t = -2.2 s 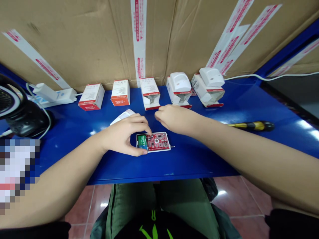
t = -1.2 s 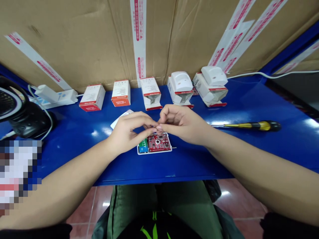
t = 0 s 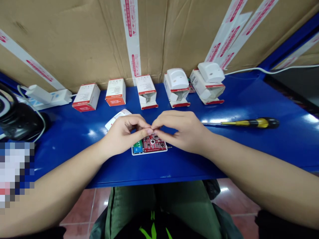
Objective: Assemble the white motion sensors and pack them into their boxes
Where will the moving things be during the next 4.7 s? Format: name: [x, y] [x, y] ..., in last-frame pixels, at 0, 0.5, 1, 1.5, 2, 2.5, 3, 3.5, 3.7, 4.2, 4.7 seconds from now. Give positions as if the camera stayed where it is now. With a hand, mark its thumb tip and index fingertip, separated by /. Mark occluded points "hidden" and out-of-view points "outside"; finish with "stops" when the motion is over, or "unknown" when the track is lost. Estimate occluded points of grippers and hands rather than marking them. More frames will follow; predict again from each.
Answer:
sensor base with red circuit board: [150, 145] [150, 145] [150, 144] [149, 136] [148, 132] [149, 131] [149, 132] [150, 129] [149, 130] [150, 131] [150, 132]
left hand: [158, 133]/[150, 134] [150, 131]/[154, 128] [145, 159]/[153, 144] [145, 146]/[147, 134] [150, 141]/[143, 134] [150, 141]/[138, 133] [151, 143]/[141, 134] [149, 138]/[139, 129] [149, 139]/[139, 130] [150, 141]/[140, 132] [151, 143]/[141, 134]
right hand: [154, 130]/[152, 136] [157, 125]/[156, 133] [161, 131]/[162, 134] [160, 133]/[158, 137] [158, 128]/[157, 133] [158, 128]/[156, 132] [160, 129]/[160, 134] [158, 125]/[157, 132] [158, 126]/[159, 133] [158, 129]/[159, 134] [161, 132]/[161, 134]

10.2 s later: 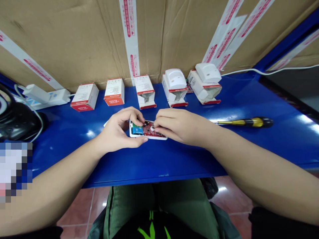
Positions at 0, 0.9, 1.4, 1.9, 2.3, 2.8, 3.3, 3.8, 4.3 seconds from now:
yellow and black screwdriver: [242, 122] [242, 122] [271, 98] outside [233, 12] [186, 35] [182, 40] hidden hidden
left hand: [147, 140]/[138, 131] [148, 140]/[139, 132] [145, 139]/[140, 135] [144, 140]/[148, 129] [144, 140]/[156, 127] [145, 140]/[157, 130] stops

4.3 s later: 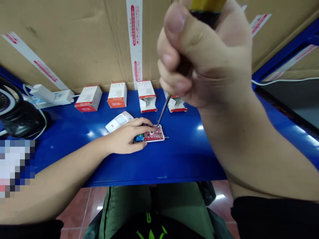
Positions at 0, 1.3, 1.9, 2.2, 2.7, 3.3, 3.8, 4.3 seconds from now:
white motion sensor cover: [119, 121] [119, 121] [119, 121] [119, 121] [119, 121] [119, 121] [123, 119] [125, 121]
yellow and black screwdriver: [184, 66] [191, 51] [181, 50] hidden [181, 55] [173, 113] [175, 115] [172, 115]
left hand: [146, 141]/[157, 133] [145, 142]/[156, 133] [145, 142]/[157, 132] [145, 142]/[156, 134] [144, 142]/[157, 132] [144, 143]/[156, 133] [124, 119]/[125, 110] [129, 126]/[126, 113]

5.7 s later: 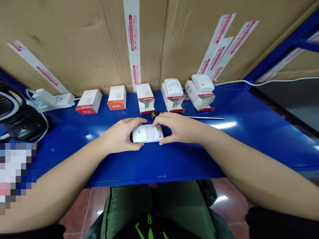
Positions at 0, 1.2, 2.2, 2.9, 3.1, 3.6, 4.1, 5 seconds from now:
white motion sensor cover: [148, 133] [138, 128] [139, 126] [140, 126] [141, 126] [141, 124] [143, 125] [139, 128]
left hand: [141, 143]/[148, 123] [136, 136]/[138, 125] [146, 137]/[148, 118] [148, 139]/[148, 119] [149, 139]/[150, 120] [148, 131]/[148, 116] [148, 130]/[148, 115] [141, 136]/[146, 123]
right hand: [159, 144]/[153, 131] [165, 127]/[163, 129] [152, 127]/[155, 124] [150, 128]/[152, 126] [149, 128]/[153, 125] [149, 122]/[151, 122] [152, 118]/[154, 124] [166, 121]/[165, 120]

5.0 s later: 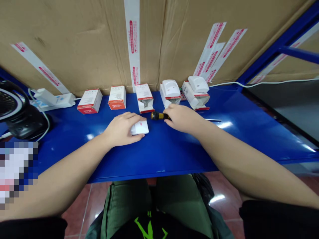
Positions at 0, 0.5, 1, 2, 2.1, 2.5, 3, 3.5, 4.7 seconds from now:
yellow and black screwdriver: [168, 117] [301, 28] [177, 110] [201, 124] [201, 125] [201, 125] [200, 122] [199, 122] [197, 122]
right hand: [164, 120]/[163, 119] [290, 2]/[279, 27] [179, 123]/[183, 110] [190, 129]/[196, 130] [190, 129]/[196, 130] [188, 128]/[197, 129] [190, 124]/[191, 129] [188, 124]/[192, 126] [186, 124]/[185, 128]

